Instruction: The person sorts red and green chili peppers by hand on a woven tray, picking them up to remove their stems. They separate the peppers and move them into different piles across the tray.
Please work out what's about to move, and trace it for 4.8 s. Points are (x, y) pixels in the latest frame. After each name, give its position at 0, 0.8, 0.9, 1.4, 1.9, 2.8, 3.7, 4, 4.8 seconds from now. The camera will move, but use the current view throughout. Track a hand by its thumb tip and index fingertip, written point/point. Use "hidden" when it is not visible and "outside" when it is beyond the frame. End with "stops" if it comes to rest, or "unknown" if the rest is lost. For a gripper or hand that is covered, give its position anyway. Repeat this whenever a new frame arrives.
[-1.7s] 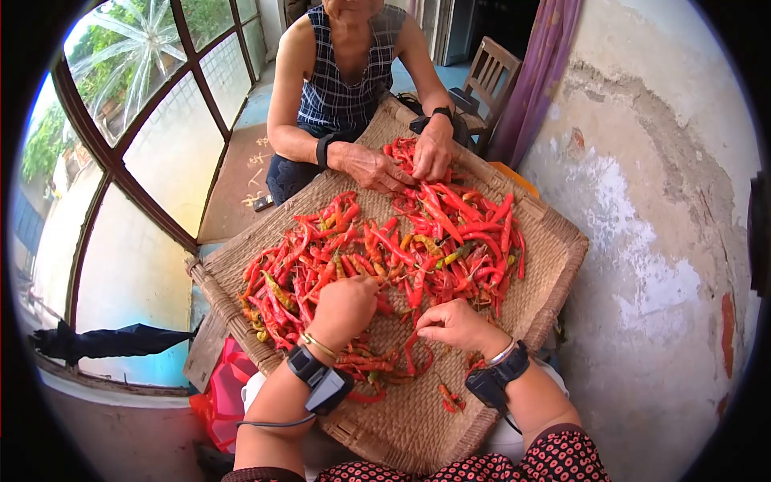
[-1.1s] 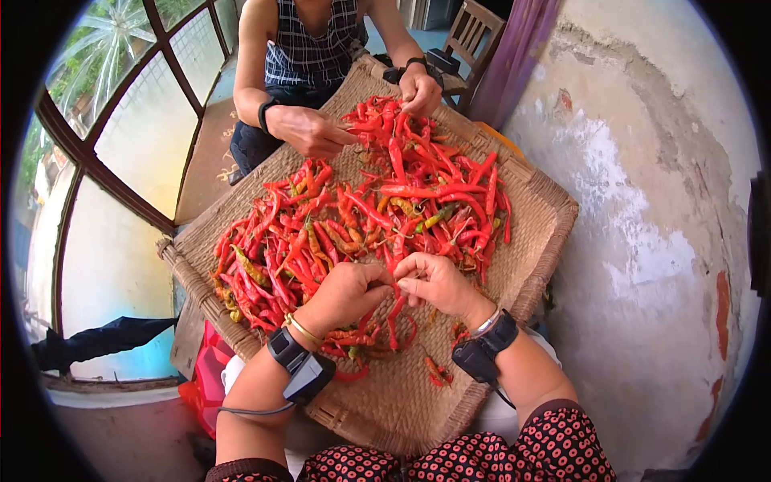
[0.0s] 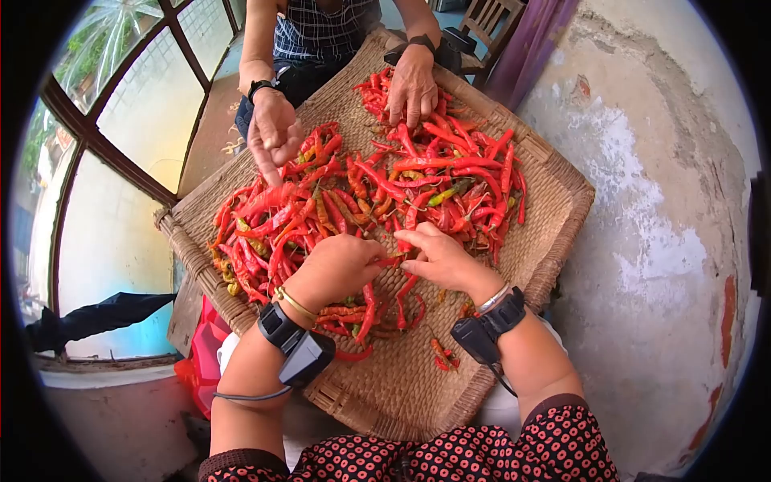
small red chili pepper: (387, 260) (390, 251) (396, 244) (405, 248) hidden hidden hidden hidden hidden
thin orange-red chili pepper: hidden hidden hidden hidden hidden hidden (436, 258) (458, 191) hidden
left hand: (377, 269)/(381, 256) (379, 257)/(382, 246) (384, 254)/(386, 243) (352, 235)/(349, 214) (333, 235)/(308, 190) (399, 291)/(398, 268) (410, 293)/(426, 278) (393, 249)/(396, 226) (395, 244)/(394, 234)
right hand: (406, 265)/(400, 240) (457, 186)/(449, 162) (446, 196)/(441, 178) (424, 242)/(416, 239) (429, 217)/(423, 204) (414, 240)/(407, 240) (421, 241)/(423, 253) (482, 175)/(467, 170) (407, 245)/(405, 230)

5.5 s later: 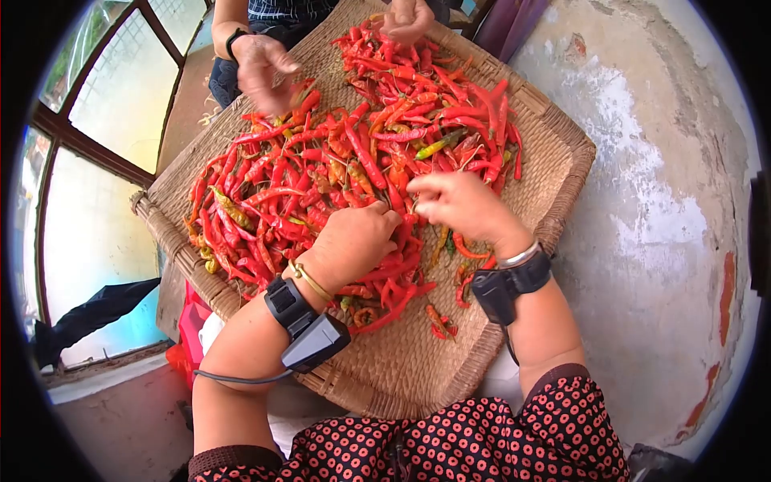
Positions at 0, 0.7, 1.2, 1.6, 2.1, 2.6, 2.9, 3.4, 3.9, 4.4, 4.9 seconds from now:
straight orange chili pepper: hidden hidden hidden hidden (404, 237) (405, 237) (410, 195) (446, 92) stops
long red chili pepper: (399, 205) (450, 174) hidden hidden hidden hidden hidden hidden hidden hidden hidden
wrinkled red chili pepper: hidden hidden hidden hidden hidden hidden hidden hidden hidden (404, 167) (393, 188)
left hand: (390, 247)/(391, 223) (387, 242)/(386, 234) (368, 245)/(372, 227) (375, 248)/(371, 239) (384, 240)/(381, 224) (374, 236)/(370, 230) (380, 203)/(376, 196) (365, 226)/(356, 210) (368, 232)/(361, 221) (388, 190)/(387, 175) (364, 168)/(373, 174)
right hand: (421, 209)/(410, 186) (489, 168)/(478, 151) (430, 186)/(422, 173) (398, 238)/(404, 212) (436, 163)/(426, 164) (403, 211)/(403, 199) (406, 204)/(397, 193) (466, 127)/(466, 108) (413, 199)/(416, 173) (428, 178)/(415, 176) (419, 191)/(407, 191)

